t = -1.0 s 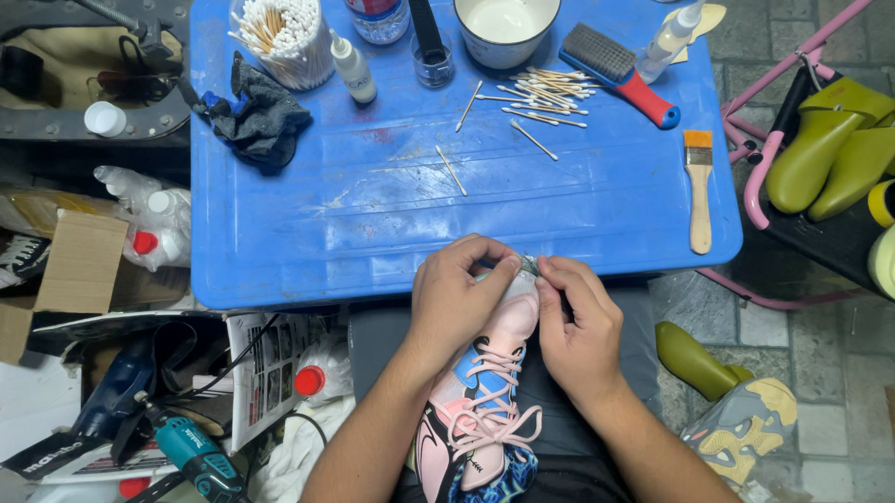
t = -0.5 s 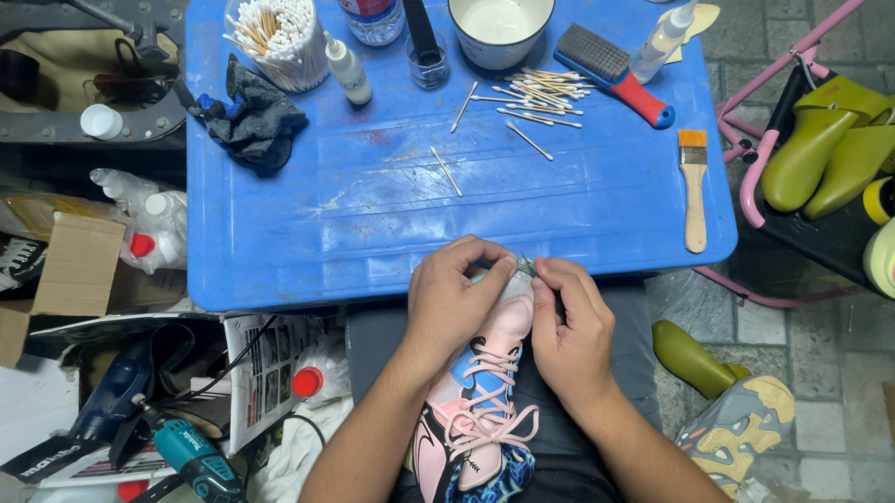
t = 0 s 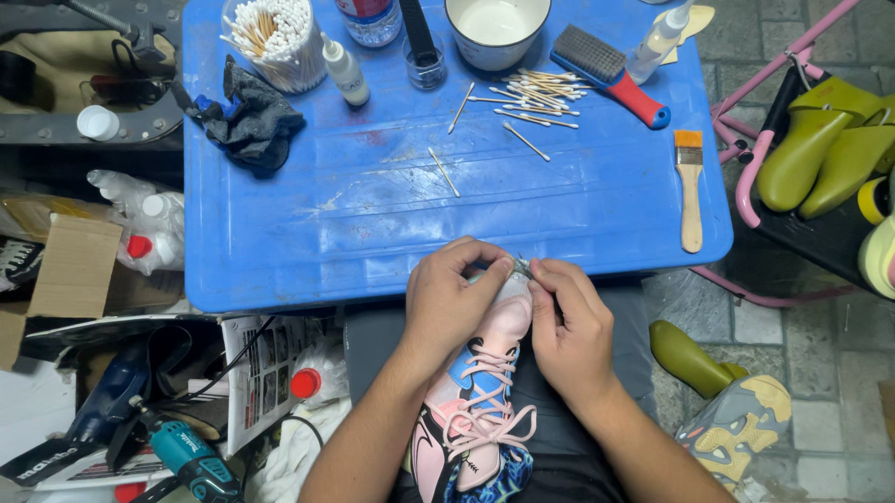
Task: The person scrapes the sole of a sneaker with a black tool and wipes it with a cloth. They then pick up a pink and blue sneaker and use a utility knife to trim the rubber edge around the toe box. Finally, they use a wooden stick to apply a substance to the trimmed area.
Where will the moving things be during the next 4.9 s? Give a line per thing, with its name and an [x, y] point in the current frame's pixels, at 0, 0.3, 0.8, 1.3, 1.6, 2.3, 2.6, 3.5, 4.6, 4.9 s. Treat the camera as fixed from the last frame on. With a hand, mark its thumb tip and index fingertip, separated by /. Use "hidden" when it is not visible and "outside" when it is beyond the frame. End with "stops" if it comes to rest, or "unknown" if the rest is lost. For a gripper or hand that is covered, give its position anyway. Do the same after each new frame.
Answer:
pink and blue sneaker: [474, 398] [477, 398] [498, 382] stops
black utility knife: [523, 267] [526, 267] [524, 257] [514, 253] [511, 252] [504, 251] stops
left hand: [508, 262]/[503, 259] [509, 261]/[503, 259] [494, 253]/[494, 251] [491, 251]/[494, 249] stops
right hand: [536, 285]/[536, 270] [541, 279]/[540, 264] [539, 275]/[538, 254] [534, 268]/[528, 248] [529, 268]/[523, 245] [525, 268]/[517, 249] stops

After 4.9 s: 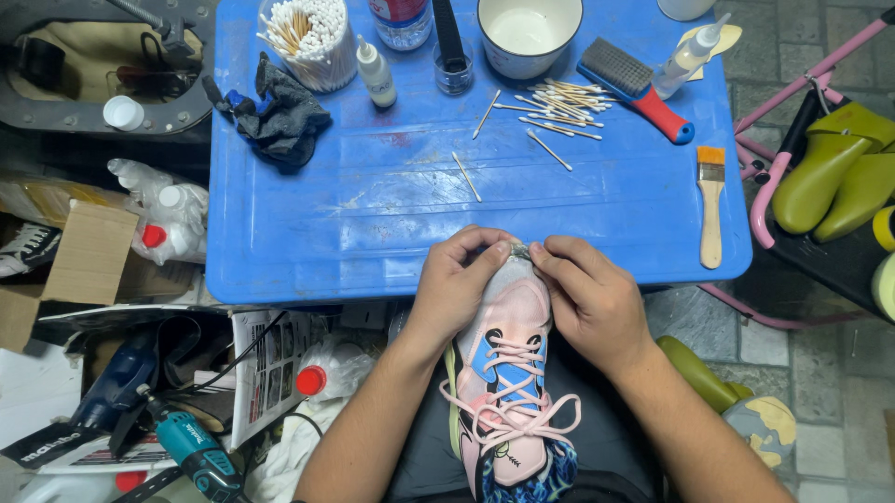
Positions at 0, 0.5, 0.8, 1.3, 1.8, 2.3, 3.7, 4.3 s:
black utility knife: [522, 251] [525, 247] [524, 251] [523, 248] [525, 246] [527, 251] [580, 252] [584, 256]
left hand: [506, 247]/[515, 246] [508, 248]/[517, 244] [509, 247]/[518, 244] [508, 247]/[517, 243] [508, 247]/[515, 242] [508, 246]/[515, 242] [541, 245]/[528, 235] [536, 208]/[506, 218]
right hand: [541, 270]/[535, 250] [542, 260]/[540, 244] [543, 268]/[538, 253] [536, 263]/[537, 253] [533, 258]/[539, 253] [534, 262]/[539, 248] [545, 242]/[539, 255] [544, 254]/[535, 256]

